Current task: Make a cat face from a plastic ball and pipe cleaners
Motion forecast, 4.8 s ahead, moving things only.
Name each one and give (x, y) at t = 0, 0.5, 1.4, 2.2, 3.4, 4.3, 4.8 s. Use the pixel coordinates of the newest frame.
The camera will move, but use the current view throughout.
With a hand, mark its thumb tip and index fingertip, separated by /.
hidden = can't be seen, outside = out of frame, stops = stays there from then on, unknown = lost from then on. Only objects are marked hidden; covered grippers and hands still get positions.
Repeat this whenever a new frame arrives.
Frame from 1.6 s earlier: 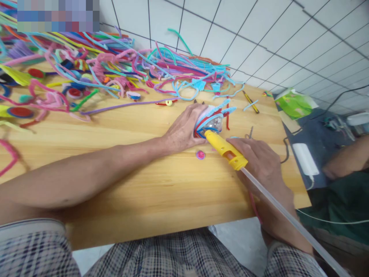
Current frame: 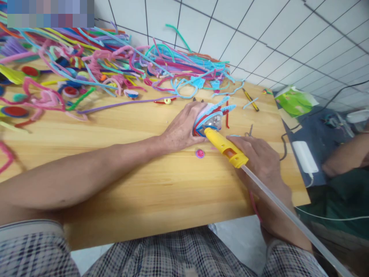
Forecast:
clear plastic ball cat face with blue ears: (208, 120) (208, 120) (208, 121) (207, 122) (199, 118) (194, 115) (195, 115)
yellow hot glue gun: (228, 149) (228, 149) (230, 148) (235, 145) hidden (248, 128) (245, 129)
left hand: (208, 143)/(208, 105) (208, 143)/(208, 105) (208, 142)/(208, 105) (207, 140)/(208, 106) (202, 140)/(190, 104) (193, 135)/(183, 101) (194, 132)/(183, 101)

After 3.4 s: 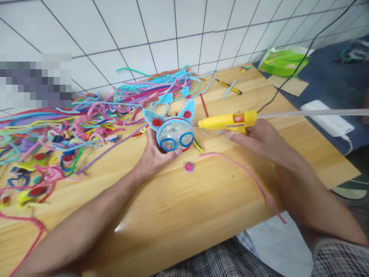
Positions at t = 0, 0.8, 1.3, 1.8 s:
left hand: (184, 154)/(163, 124) (175, 152)/(157, 123) (173, 149)/(157, 124) (173, 149)/(157, 123)

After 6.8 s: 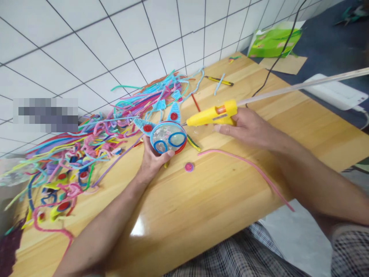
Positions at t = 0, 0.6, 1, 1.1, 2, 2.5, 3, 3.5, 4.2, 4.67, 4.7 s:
yellow hot glue gun: (216, 115) (245, 91) (247, 96) (242, 98) stops
light pink pipe cleaner: (254, 166) (254, 166) (254, 166) (254, 166) (178, 135) (181, 131) (181, 130) (184, 126) (185, 129) (174, 133) (174, 133)
right hand: (212, 126)/(214, 126) (243, 100)/(243, 98) (247, 119)/(252, 110) (230, 135)/(231, 129) (177, 137)/(175, 140) (177, 135)/(177, 137) (177, 134)/(175, 136) (181, 129)/(181, 128) (182, 128)/(179, 131) (180, 141)/(175, 132) (180, 141)/(175, 132)

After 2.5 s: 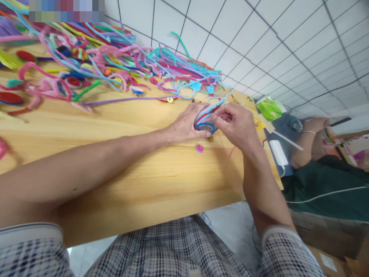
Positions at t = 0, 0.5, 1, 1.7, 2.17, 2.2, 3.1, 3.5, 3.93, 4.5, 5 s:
light pink pipe cleaner: (223, 118) (223, 117) (227, 116) (225, 118) (215, 115) stops
left hand: (210, 137)/(213, 108) (205, 123)/(212, 108) (207, 124)/(212, 109) (206, 124)/(212, 110) (206, 123)/(211, 109) (206, 123)/(211, 109) (200, 122)/(209, 106) (203, 122)/(210, 108) (207, 119)/(207, 108) (204, 123)/(206, 108) (205, 121)/(202, 109)
right hand: (213, 118)/(211, 120) (212, 118)/(210, 118) (216, 116)/(217, 116) (216, 116)/(213, 117) (211, 124)/(209, 115) (211, 125)/(209, 115) (207, 130)/(208, 115) (206, 131)/(207, 115) (207, 132)/(209, 116) (206, 133)/(208, 118) (205, 134)/(208, 118)

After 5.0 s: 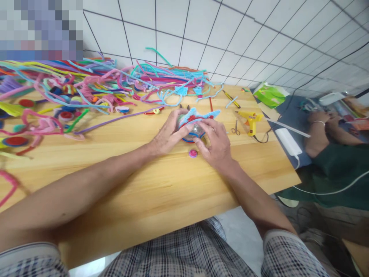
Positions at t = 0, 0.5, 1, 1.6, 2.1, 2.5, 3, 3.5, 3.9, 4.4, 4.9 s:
clear plastic ball cat face with blue ears: (193, 128) (194, 128) (192, 126) (192, 127) (190, 126) (188, 127) (189, 126) (187, 126) (190, 127) (192, 132) (190, 135)
light pink pipe cleaner: (197, 120) (200, 122) (197, 122) (199, 121) (197, 120) (196, 120) (197, 120) (195, 118) (195, 117) (196, 121) (202, 127)
left hand: (190, 126)/(189, 114) (192, 128)/(191, 114) (197, 130)/(187, 113) (198, 124)/(188, 114) (189, 121)/(182, 111) (187, 121)/(181, 111) (187, 119)/(181, 109) (184, 117)/(180, 111) (189, 120)/(184, 114) (201, 127)/(197, 118) (198, 132)/(194, 116)
right hand: (195, 139)/(194, 122) (197, 137)/(195, 124) (194, 136)/(194, 123) (195, 135)/(198, 118) (197, 133)/(196, 120) (196, 134)/(196, 118) (194, 133)/(194, 120) (193, 132)/(191, 118) (184, 142)/(194, 116) (189, 145)/(193, 121) (199, 137)/(198, 121)

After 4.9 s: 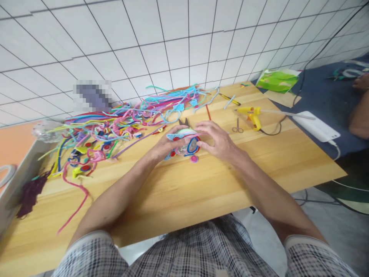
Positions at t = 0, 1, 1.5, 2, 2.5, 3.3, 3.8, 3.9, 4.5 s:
light pink pipe cleaner: (195, 135) (195, 137) (194, 138) (194, 138) (195, 138) (196, 139) (196, 139) (196, 139) (209, 134)
right hand: (194, 144)/(190, 131) (198, 136)/(190, 140) (198, 137)/(191, 142) (198, 138)/(191, 143) (200, 139)/(193, 142) (199, 141)/(194, 145) (197, 139)/(196, 145) (196, 138)/(197, 145) (199, 155)/(200, 146)

